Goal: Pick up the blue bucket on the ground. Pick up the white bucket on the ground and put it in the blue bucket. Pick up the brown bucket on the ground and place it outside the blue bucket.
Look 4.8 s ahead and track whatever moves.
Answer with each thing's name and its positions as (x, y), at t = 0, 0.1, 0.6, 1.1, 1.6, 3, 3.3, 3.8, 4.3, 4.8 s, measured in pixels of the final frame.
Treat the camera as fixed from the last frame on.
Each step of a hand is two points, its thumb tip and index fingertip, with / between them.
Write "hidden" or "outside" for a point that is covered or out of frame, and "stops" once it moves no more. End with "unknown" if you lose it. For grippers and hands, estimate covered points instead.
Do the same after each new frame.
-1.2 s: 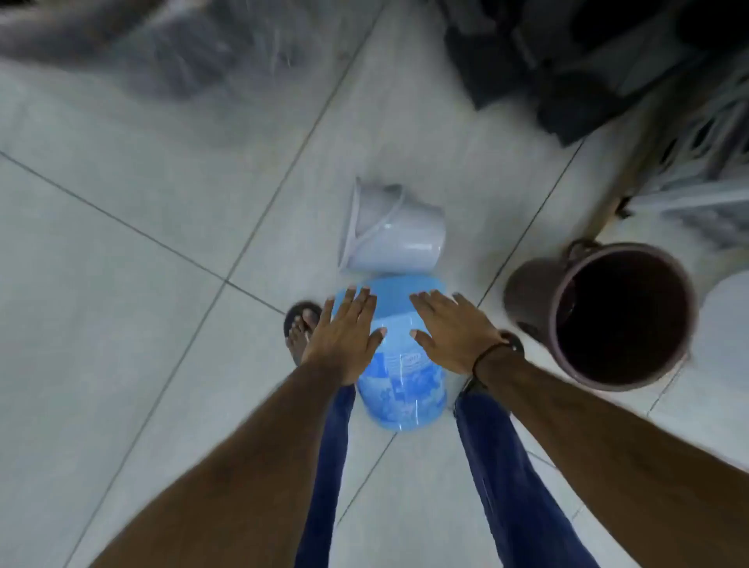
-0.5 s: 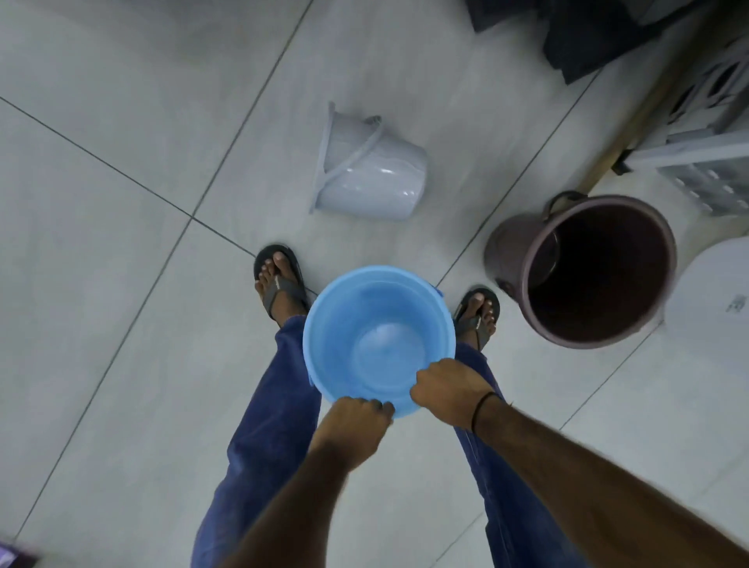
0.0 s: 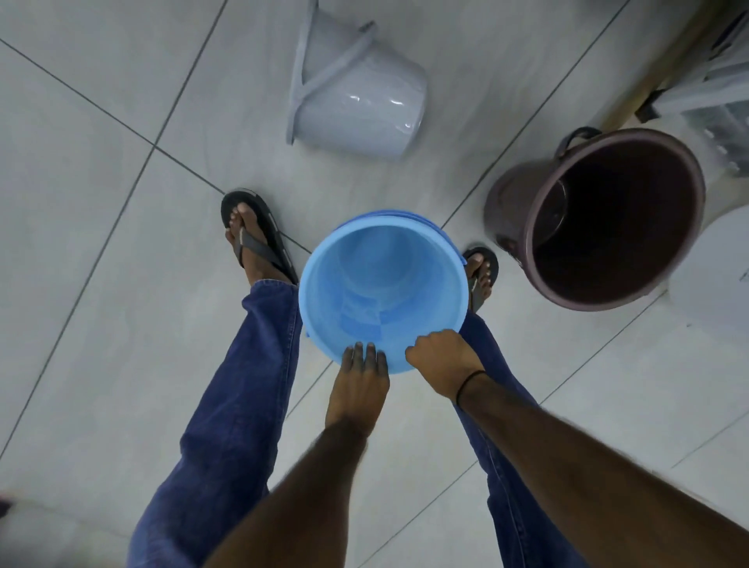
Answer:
blue plastic bucket: (384, 290) (386, 288) (388, 289) (389, 298) (389, 298) (389, 298) (389, 298) (390, 302) (380, 291) (564, 206)
small white bucket: (357, 88) (357, 88) (357, 88) (348, 102) (307, 19) (400, 236) (404, 327) (383, 307) (374, 296) (579, 212)
left hand: (368, 372)/(375, 344) (370, 368)/(377, 339) (354, 266)/(359, 255) (288, 124)/(291, 118) (277, 95)/(297, 80) (304, 413)/(331, 374) (352, 453)/(360, 422) (325, 347)/(302, 332) (314, 320)/(302, 309) (539, 253)/(436, 169)
right hand: (434, 357)/(423, 356) (433, 348)/(422, 348) (421, 206)/(410, 209) (294, 60)/(289, 54) (343, 51)/(348, 64) (613, 346)/(582, 341) (518, 394)/(495, 383) (440, 320)/(454, 301) (460, 300)/(467, 284) outside

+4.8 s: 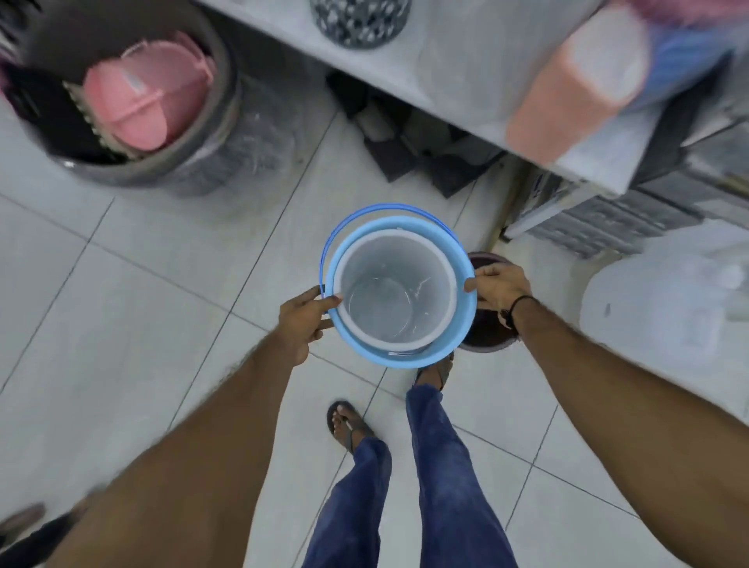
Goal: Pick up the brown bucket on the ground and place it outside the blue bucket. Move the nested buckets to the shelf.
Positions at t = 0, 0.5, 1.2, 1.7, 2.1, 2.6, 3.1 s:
blue plastic bucket: (400, 290) (512, 293) (479, 309) (425, 292) (279, 95) outside outside
small white bucket: (394, 290) (516, 283) (481, 301) (427, 285) (238, 45) outside outside
brown plastic bucket: (489, 314) (489, 314) (489, 314) (419, 302) (260, 173) outside outside
left hand: (342, 295)/(330, 286) (475, 275)/(452, 268) (446, 299)/(438, 296) (371, 278)/(362, 285) outside/(98, 25) unknown
right hand: (464, 291)/(472, 281) (580, 293)/(584, 287) (526, 309)/(532, 304) (488, 290)/(486, 283) (378, 0)/(377, 33) outside outside

